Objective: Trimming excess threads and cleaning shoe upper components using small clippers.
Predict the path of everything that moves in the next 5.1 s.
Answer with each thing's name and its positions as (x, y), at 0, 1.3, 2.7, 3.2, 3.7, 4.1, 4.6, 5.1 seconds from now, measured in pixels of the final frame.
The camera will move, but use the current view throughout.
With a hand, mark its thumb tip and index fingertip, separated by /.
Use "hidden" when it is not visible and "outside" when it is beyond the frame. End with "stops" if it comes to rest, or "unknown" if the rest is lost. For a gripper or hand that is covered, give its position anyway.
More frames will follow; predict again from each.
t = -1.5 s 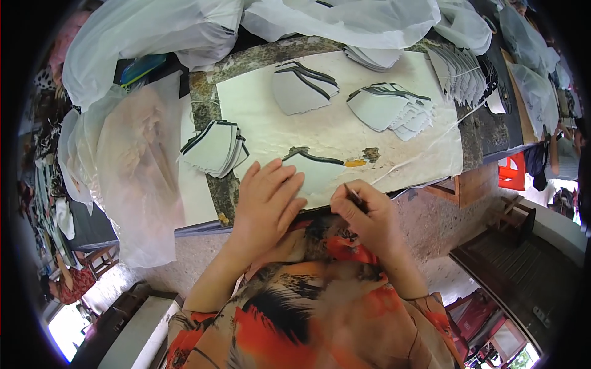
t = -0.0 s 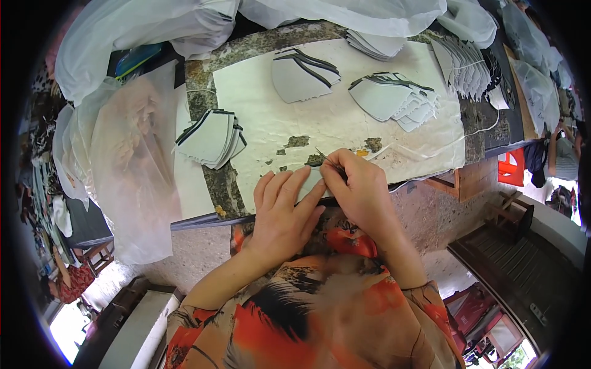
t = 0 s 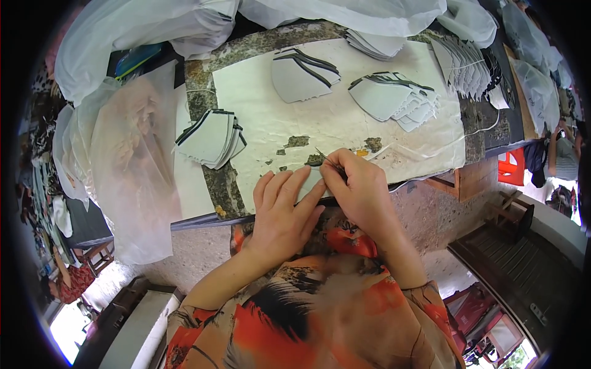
small black thread clippers: (332, 164) (348, 161) (358, 153) (358, 150) (361, 149) (371, 144) (368, 172) (370, 176)
gray shoe upper piece with black trim: (309, 184) (319, 182) (331, 176) (332, 175) (334, 174) (336, 175) (326, 189) (326, 197)
long thin white tape strip: (429, 152) (434, 146) (441, 143) (444, 144) (447, 135) (450, 137) (435, 138) (436, 141)
left hand: (316, 209)/(322, 183) (321, 208)/(316, 169) (326, 201)/(327, 166) (327, 200)/(336, 163) (329, 199)/(336, 162) (329, 193)/(320, 156) (326, 200)/(309, 173) (305, 193)/(309, 188)
right hand: (325, 168)/(331, 166) (345, 164)/(348, 159) (352, 158)/(358, 151) (351, 152)/(359, 147) (355, 153)/(365, 148) (359, 148)/(365, 143) (350, 183)/(354, 171) (349, 190)/(354, 185)

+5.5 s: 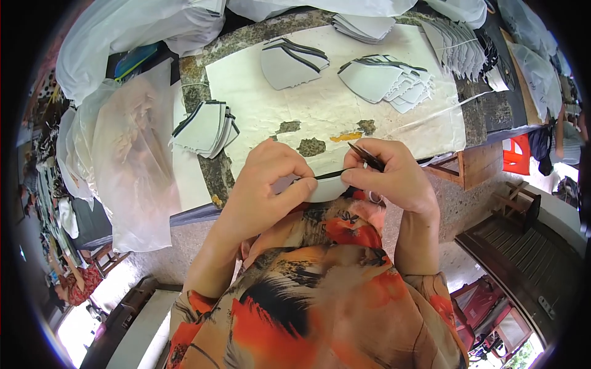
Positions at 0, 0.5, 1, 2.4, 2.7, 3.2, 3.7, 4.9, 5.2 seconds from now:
small black thread clippers: (368, 157) (364, 158) (369, 147) (346, 165) (335, 156) (326, 146) (345, 132) hidden hidden
gray shoe upper piece with black trim: (320, 187) (319, 190) (314, 185) (292, 187) (291, 193) (304, 190) (310, 184) hidden hidden
gray shoe upper piece with black trim: (286, 68) (286, 68) (286, 68) (286, 68) (286, 68) (286, 68) (286, 68) (283, 79) (287, 84)
long thin white tape strip: (430, 115) (431, 115) (435, 118) (419, 108) (417, 112) (421, 112) (436, 102) (467, 92) (419, 136)
left hand: (295, 180)/(305, 178) (304, 188)/(305, 180) (325, 180)/(319, 177) (300, 159)/(306, 161) (295, 165)/(304, 161) (308, 161)/(318, 149) (317, 163)/(319, 142) (278, 90)/(275, 59) (281, 95)/(278, 71)
right hand: (346, 178)/(353, 175) (343, 180)/(348, 177) (350, 167)/(345, 154) (341, 176)/(333, 159) (336, 164)/(331, 153) (338, 141)/(329, 160) (340, 141)/(337, 157) (334, 185)/(323, 172) (300, 237)/(287, 228)

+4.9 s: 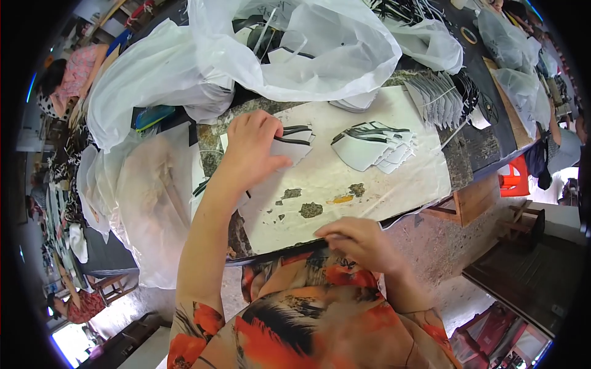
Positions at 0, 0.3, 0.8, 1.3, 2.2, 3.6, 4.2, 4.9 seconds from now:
gray shoe upper piece with black trim: (286, 150) (289, 154) (304, 203) (301, 204) (303, 229) (305, 228) stops
long thin white tape strip: (443, 146) (403, 192) (414, 189) (404, 199) (411, 190) (411, 194) stops
left hand: (283, 160)/(278, 132) (285, 164)/(281, 143) (303, 211)/(303, 193) (308, 235)/(307, 233) (317, 254)/(313, 229) (309, 249)/(312, 225) (304, 248)/(312, 227) (306, 247)/(312, 219)
right hand: (331, 241)/(321, 230) (303, 284)/(292, 276) (328, 271)/(310, 261) (316, 243)/(317, 236) (315, 218)/(319, 216) (318, 216)/(323, 215) (319, 217)/(326, 216) (325, 217)/(331, 215)

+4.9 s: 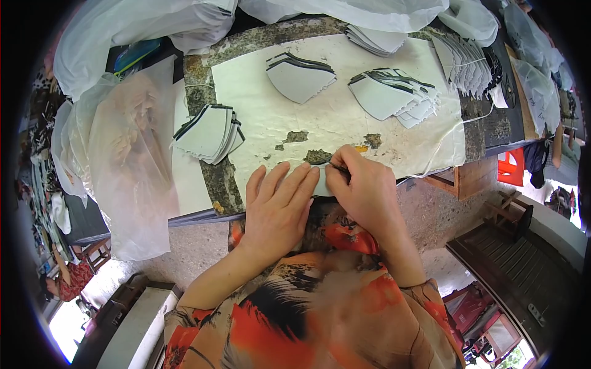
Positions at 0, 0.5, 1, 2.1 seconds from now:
small black thread clippers: (339, 167) (345, 162) (346, 161) (357, 152)
gray shoe upper piece with black trim: (312, 181) (319, 180) (322, 179) (328, 175)
long thin white tape strip: (434, 157) (439, 147) (439, 151) (440, 128)
left hand: (305, 202)/(316, 170) (303, 202)/(319, 170) (304, 202)/(320, 169) (317, 202)/(325, 165)
right hand: (332, 168)/(339, 166) (340, 166)/(346, 158) (344, 168)/(346, 156) (348, 154)/(355, 148)

